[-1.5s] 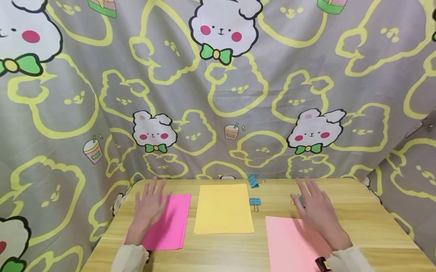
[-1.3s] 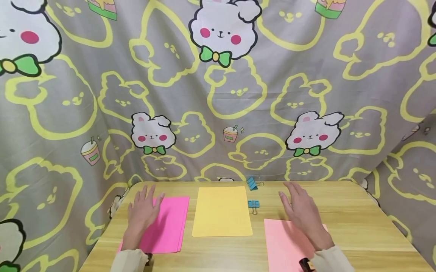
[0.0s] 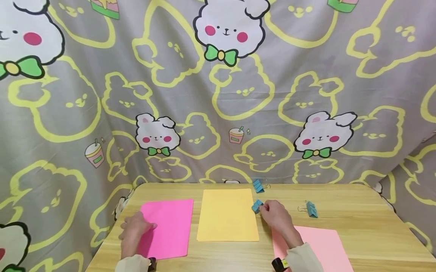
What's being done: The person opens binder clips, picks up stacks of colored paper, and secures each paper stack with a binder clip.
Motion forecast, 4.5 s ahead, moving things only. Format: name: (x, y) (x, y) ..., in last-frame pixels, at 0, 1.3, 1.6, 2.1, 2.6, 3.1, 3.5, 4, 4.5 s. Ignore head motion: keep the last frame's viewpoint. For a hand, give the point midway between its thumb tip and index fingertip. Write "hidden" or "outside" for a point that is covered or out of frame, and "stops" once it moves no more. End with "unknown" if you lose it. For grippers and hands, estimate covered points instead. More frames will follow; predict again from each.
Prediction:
hot pink paper stack: (163, 227) (165, 228) (166, 228) (166, 228) (167, 222) (166, 213) (187, 198) (204, 191) (203, 189)
blue binder clip: (258, 206) (285, 201) (286, 203) (287, 204) stops
left hand: (147, 225) (147, 220) (147, 219) (145, 221) (147, 214) (149, 204) (168, 191) (185, 187) (186, 190)
right hand: (265, 212) (289, 198) (289, 199) (291, 199) (291, 200) (292, 201) stops

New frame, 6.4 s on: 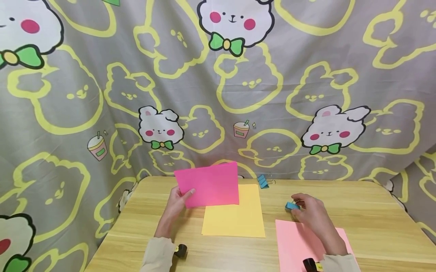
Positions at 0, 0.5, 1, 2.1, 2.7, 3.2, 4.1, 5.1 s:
hot pink paper stack: (208, 185) (211, 186) (214, 188) (221, 191) (228, 195) (232, 197) (237, 199) (241, 202)
blue binder clip: (292, 206) (295, 204) (298, 201) (290, 197) (284, 197) (281, 198) (273, 200) (269, 202)
left hand: (194, 189) (195, 189) (197, 189) (205, 192) (212, 195) (216, 196) (220, 197) (223, 198)
right hand: (294, 205) (297, 205) (303, 202) (299, 194) (293, 198) (290, 199) (283, 201) (279, 202)

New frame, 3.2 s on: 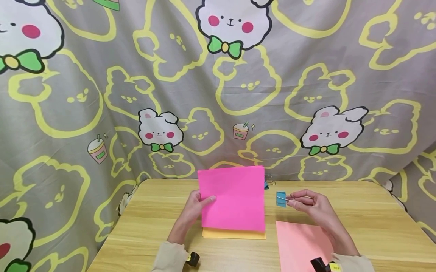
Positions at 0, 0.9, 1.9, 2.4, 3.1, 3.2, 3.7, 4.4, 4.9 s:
hot pink paper stack: (232, 199) (237, 201) (241, 203) (241, 203) (240, 201) (240, 201) (243, 201) (246, 221) (240, 232)
blue binder clip: (281, 199) (273, 201) (270, 203) (270, 202) (269, 202) (269, 202) (272, 197) (268, 204) (258, 210)
left hand: (216, 197) (220, 198) (224, 200) (224, 201) (223, 200) (223, 200) (224, 200) (219, 213) (228, 212)
right hand: (290, 200) (283, 202) (280, 203) (280, 203) (278, 202) (278, 202) (282, 195) (275, 196) (262, 202)

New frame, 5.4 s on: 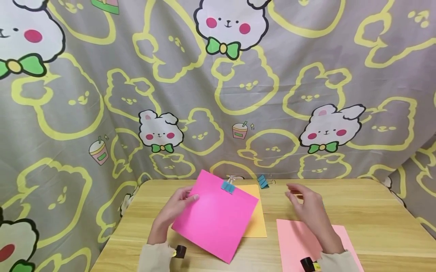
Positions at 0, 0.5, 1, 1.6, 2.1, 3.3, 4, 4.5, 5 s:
hot pink paper stack: (215, 215) (190, 206) (174, 212) (172, 216) stops
yellow paper stack: (255, 219) (255, 219) (255, 219) (255, 219) (255, 219) (255, 219) (255, 219) (234, 210) (232, 219)
blue binder clip: (228, 187) (198, 179) (181, 185) (179, 192) stops
blue binder clip: hidden hidden hidden (318, 210) (319, 214) (317, 199) stops
left hand: (201, 194) (172, 191) (155, 201) (154, 206) (152, 207) (177, 202) (207, 206) (220, 214) (221, 216)
right hand: (288, 191) (314, 197) (313, 200) (316, 203) (318, 202) (325, 197) (327, 197) stops

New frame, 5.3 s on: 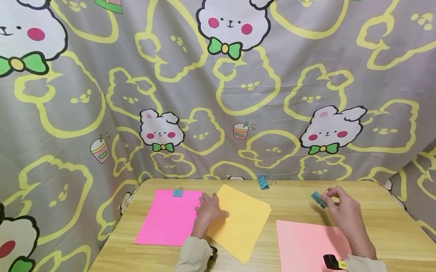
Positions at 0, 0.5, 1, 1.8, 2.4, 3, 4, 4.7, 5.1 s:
yellow paper stack: (236, 221) (236, 223) (236, 223) (240, 225) (233, 224) (232, 206) (226, 190) stops
left hand: (222, 211) (225, 213) (224, 206) (224, 204) (216, 201) (212, 191) (207, 182) (211, 187) (215, 190)
right hand: (327, 198) (325, 198) (325, 198) (327, 197) (326, 198) (325, 199) (322, 199) (322, 199) (318, 197)

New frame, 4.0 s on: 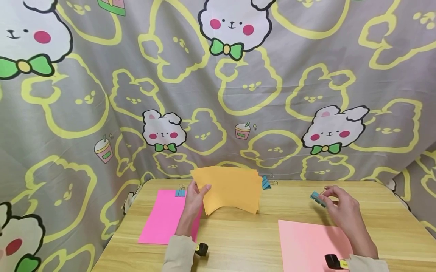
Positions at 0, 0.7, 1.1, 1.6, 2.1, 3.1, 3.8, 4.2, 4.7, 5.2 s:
yellow paper stack: (228, 190) (231, 191) (231, 190) (233, 188) (233, 188) (235, 192) (236, 194) (239, 197) (241, 198) (244, 199)
blue binder clip: (318, 199) (318, 199) (315, 199) (314, 203) (311, 202) (304, 199) (300, 199) (296, 199) (290, 200) (287, 197)
left hand: (209, 181) (213, 187) (217, 190) (219, 191) (219, 192) (220, 192) (222, 194) (223, 194) (226, 194) (228, 196)
right hand: (324, 199) (324, 199) (320, 197) (320, 202) (318, 203) (313, 200) (310, 198) (306, 201) (300, 200) (297, 198)

